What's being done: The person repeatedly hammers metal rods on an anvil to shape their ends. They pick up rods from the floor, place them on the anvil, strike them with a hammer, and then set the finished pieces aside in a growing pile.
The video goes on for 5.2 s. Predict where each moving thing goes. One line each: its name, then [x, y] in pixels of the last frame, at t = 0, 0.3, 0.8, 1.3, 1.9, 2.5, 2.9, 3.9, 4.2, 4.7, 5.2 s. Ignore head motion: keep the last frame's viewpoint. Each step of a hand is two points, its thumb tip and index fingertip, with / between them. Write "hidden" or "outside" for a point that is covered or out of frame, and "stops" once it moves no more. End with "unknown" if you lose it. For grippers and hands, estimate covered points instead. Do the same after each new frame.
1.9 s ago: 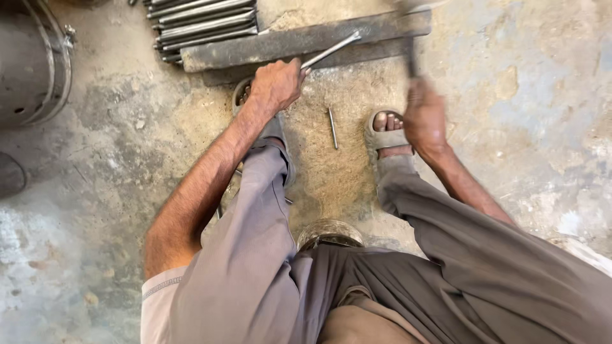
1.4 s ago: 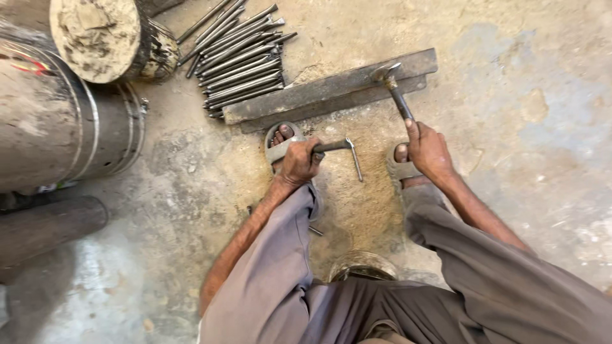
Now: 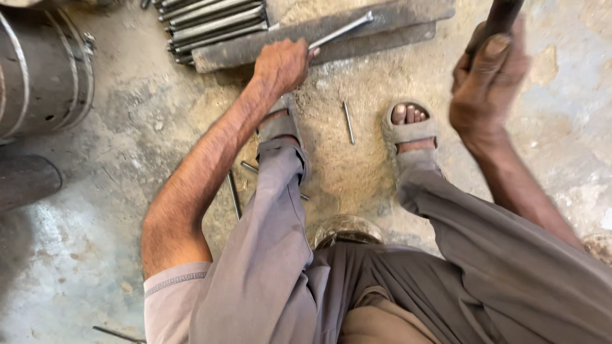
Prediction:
hammer: [503, 17] [418, 19] [453, 25] [403, 30] [404, 40] [412, 39] [427, 29] [420, 23] [423, 35] [403, 42] [442, 32]
steel rod with flattened tip: [335, 34] [339, 35] [340, 35] [342, 45] [284, 59] hidden hidden hidden hidden hidden hidden
steel rod: [251, 168] [251, 168] [251, 168] [251, 168] [251, 168] [251, 168] [245, 150] [230, 106] [343, 31] [336, 35] [340, 37]
left hand: [315, 53]/[295, 60] [318, 55]/[298, 62] [317, 51]/[300, 56] [314, 67]/[300, 72] [266, 76]/[257, 77] [214, 33]/[187, 17] [252, 169]/[256, 158] [223, 129]/[220, 126] [314, 54]/[310, 44] [310, 53]/[305, 48] [313, 56]/[308, 51]
right hand: [469, 47]/[455, 37] [436, 47]/[430, 66] [457, 48]/[447, 63] [414, 59]/[420, 72] [411, 66]/[417, 77] [419, 67]/[424, 78] [437, 54]/[442, 73] [431, 51]/[429, 73] [435, 65]/[429, 84] [419, 65]/[418, 81] [436, 64]/[433, 63]

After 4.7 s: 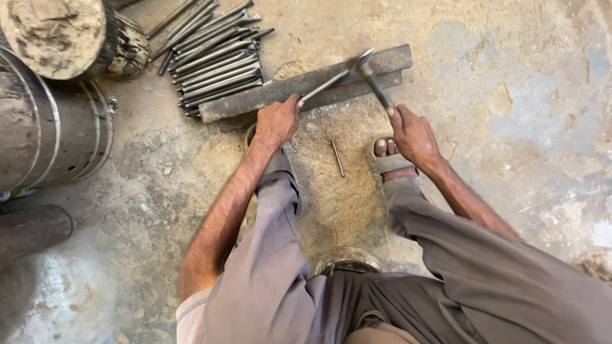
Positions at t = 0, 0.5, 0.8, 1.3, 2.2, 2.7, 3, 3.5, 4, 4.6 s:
hammer: [377, 90] [406, 80] [449, 59] [396, 79] [381, 95] [387, 89] [413, 77] [375, 100] [380, 93] [388, 65]
steel rod: [321, 88] [324, 89] [326, 91] [323, 94] [325, 92] [325, 93] [326, 93] [313, 128] [317, 91] [321, 90]
left hand: [300, 104]/[296, 100] [303, 106]/[299, 102] [305, 110]/[301, 106] [311, 114]/[305, 100] [307, 104]/[302, 102] [301, 105]/[300, 99] [304, 109]/[298, 107] [308, 133]/[302, 123] [298, 108]/[292, 102] [301, 103]/[295, 105]
right hand: [392, 107]/[394, 120] [405, 105]/[404, 105] [444, 86]/[429, 95] [408, 106]/[406, 123] [400, 106]/[400, 119] [399, 104]/[404, 116] [400, 104]/[404, 107] [385, 120]/[389, 131] [390, 117]/[394, 128] [409, 96]/[408, 113]

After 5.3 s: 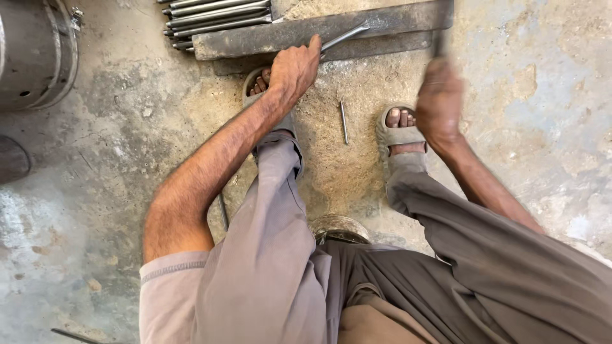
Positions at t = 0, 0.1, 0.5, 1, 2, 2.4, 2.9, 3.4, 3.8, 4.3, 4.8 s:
hammer: [439, 40] [396, 46] [393, 45] [396, 52] [409, 29] [397, 59] [420, 63] [429, 59] [428, 70] [425, 52] [414, 58]
steel rod: [339, 39] [335, 41] [336, 42] [311, 104] [335, 44] [334, 46] outside hidden hidden hidden hidden
steel rod: [224, 211] [224, 211] [224, 211] [224, 211] [224, 211] [224, 211] [224, 211] [224, 211] [211, 192] [202, 197] [153, 105]
left hand: [311, 55]/[305, 54] [310, 47]/[312, 37] [309, 51]/[308, 40] [313, 107]/[308, 101] [310, 66]/[308, 52] [309, 64]/[308, 53] [231, 16]/[222, 8] unknown
right hand: [434, 62]/[423, 79] [412, 64]/[410, 83] [404, 64]/[407, 79] [403, 78]/[404, 92] [427, 68]/[421, 89] [411, 87]/[413, 99] [428, 86]/[425, 103] [437, 84]/[433, 109] [435, 78]/[433, 101] [432, 76]/[428, 99] [422, 84]/[418, 100]

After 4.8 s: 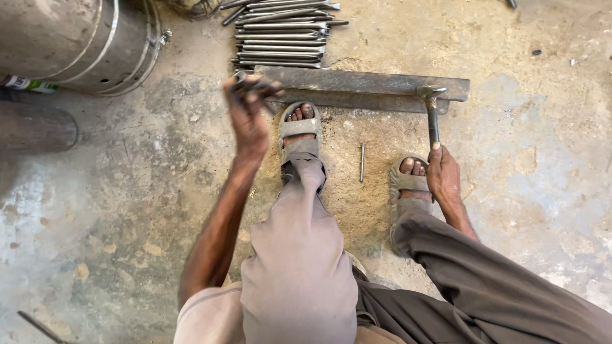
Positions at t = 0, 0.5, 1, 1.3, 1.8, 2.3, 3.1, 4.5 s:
hammer: [432, 122] [430, 126] [429, 117] [416, 114] [505, 109] [461, 110] [430, 116] [433, 99]
steel rod: [254, 91] [391, 101] [376, 94] [368, 92] [371, 93] [366, 96] [379, 90] [377, 88]
left hand: [250, 94]/[257, 85] [354, 106]/[355, 97] [339, 105]/[333, 100] [330, 105]/[325, 105] [334, 106]/[327, 106] [332, 111]/[327, 109] [346, 106]/[339, 100] [344, 97]/[339, 94]
right hand: [437, 145]/[431, 159] [435, 147]/[428, 160] [431, 141]/[427, 157] [423, 136]/[420, 150] [470, 128]/[462, 123] [448, 131]/[436, 139] [437, 143]/[428, 157] [445, 120]/[441, 134]

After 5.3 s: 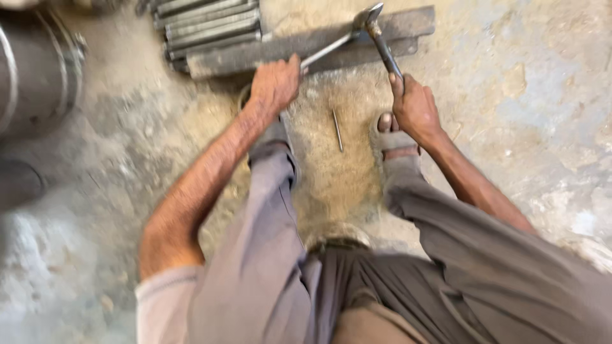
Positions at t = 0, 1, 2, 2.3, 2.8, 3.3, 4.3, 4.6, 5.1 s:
hammer: [384, 53] [391, 52] [408, 39] [390, 63] [391, 65] [390, 59] [389, 64] [390, 64] outside
steel rod: [323, 52] [321, 55] [324, 56] [305, 94] [272, 75] outside hidden hidden hidden
left hand: [302, 68]/[289, 68] [299, 77]/[287, 77] [297, 80]/[287, 77] [290, 103]/[283, 97] [254, 90]/[248, 87] [208, 27]/[198, 6] [336, 126]/[344, 119] [336, 113]/[342, 98] [309, 120]/[316, 107]
right hand: [392, 73]/[399, 83] [402, 83]/[402, 98] [413, 81]/[410, 91] [399, 85]/[402, 97] [398, 90]/[401, 100] [398, 85]/[399, 95] [398, 89]/[399, 101] [398, 85]/[399, 98] outside

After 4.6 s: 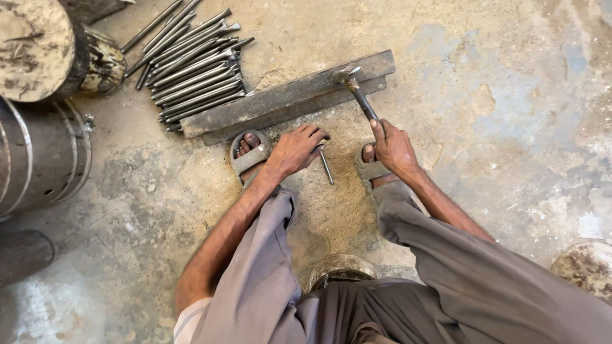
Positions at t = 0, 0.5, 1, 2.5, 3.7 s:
hammer: [363, 102] [397, 1] hidden [449, 149] [411, 108]
steel rod with flattened tip: hidden hidden hidden [317, 41] [316, 93]
left hand: [322, 151]/[326, 137] [297, 161]/[301, 149] [263, 182]/[264, 168] [319, 37]/[320, 30] [309, 111]/[306, 97]
right hand: [373, 119]/[378, 130] [389, 3]/[394, 9] outside [452, 169]/[442, 179] [420, 135]/[415, 146]

